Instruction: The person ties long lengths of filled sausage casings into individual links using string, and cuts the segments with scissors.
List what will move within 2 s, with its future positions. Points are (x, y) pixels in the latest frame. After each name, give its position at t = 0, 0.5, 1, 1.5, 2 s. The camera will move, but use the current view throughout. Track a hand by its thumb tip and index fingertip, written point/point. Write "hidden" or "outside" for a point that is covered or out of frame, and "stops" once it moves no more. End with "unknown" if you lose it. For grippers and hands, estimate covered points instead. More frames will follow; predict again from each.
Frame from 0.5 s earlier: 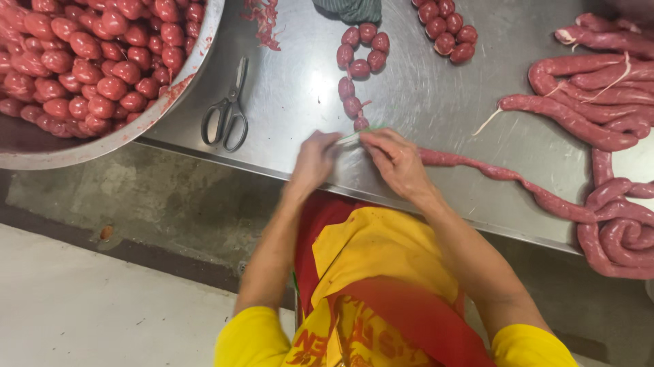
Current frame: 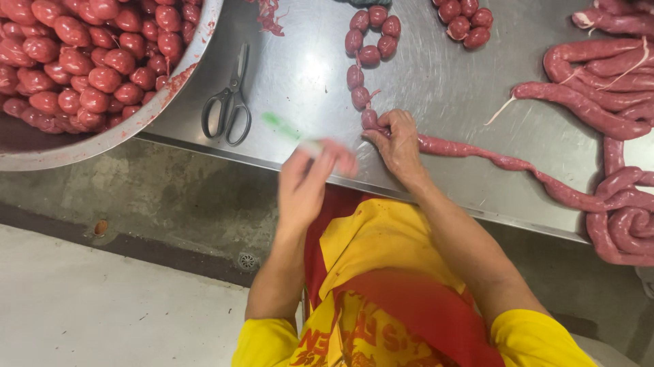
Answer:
long sausage casing partly tied into links: (429, 146) (434, 147) (461, 158) (427, 173) (436, 167)
green spool of white string: (302, 143) (180, 349) (333, 173) (422, 119) (371, 141)
left hand: (327, 158)/(339, 161) (176, 361)/(234, 325) (325, 182)/(328, 164) (420, 118)/(414, 115) (360, 141)/(360, 131)
right hand: (365, 136)/(380, 125) (367, 138)/(377, 132) (395, 147)/(404, 128) (369, 174)/(370, 147) (382, 157)/(376, 147)

